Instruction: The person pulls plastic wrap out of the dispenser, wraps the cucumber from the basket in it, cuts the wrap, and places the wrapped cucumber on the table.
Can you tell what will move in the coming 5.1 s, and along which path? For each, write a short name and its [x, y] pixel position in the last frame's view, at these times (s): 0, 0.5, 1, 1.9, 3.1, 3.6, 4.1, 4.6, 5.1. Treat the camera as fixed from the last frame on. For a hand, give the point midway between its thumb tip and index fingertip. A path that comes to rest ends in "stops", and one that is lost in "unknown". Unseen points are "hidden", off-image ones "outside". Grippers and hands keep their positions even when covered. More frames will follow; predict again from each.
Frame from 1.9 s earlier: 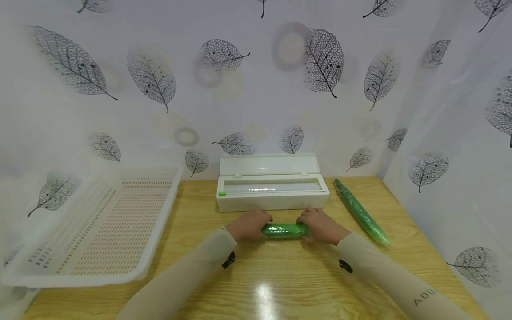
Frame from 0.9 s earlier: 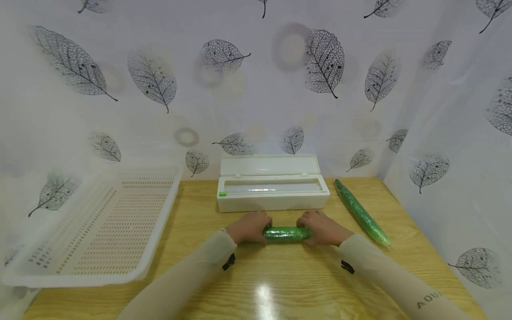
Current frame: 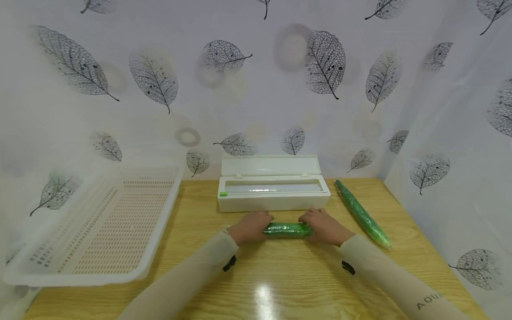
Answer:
right hand: [302, 231] [306, 229] [307, 228] [310, 227] [311, 226] [310, 225] [311, 225] [311, 225] [312, 221]

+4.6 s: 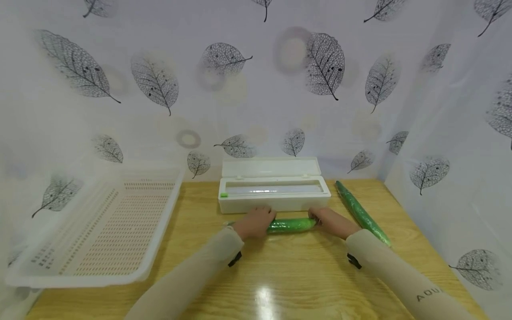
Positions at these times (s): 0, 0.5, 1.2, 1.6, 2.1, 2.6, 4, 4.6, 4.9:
left hand: [270, 226] [269, 225] [270, 224] [273, 230] [273, 233] [273, 231] [265, 225] [257, 229] [256, 230]
right hand: [312, 225] [312, 221] [310, 222] [311, 227] [310, 226] [311, 222] [293, 228] [295, 231] [293, 233]

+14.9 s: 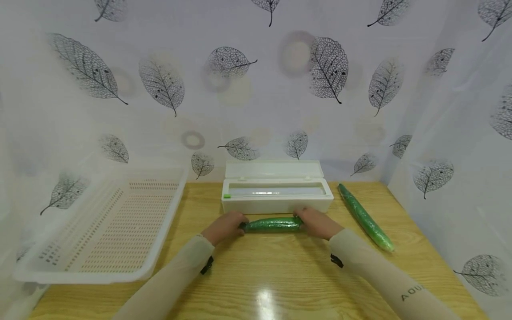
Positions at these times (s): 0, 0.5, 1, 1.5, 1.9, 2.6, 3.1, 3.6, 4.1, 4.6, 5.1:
right hand: [297, 223] [297, 226] [299, 227] [300, 222] [298, 223] [300, 227] [301, 227] [301, 227] [302, 227] [302, 225] [319, 227]

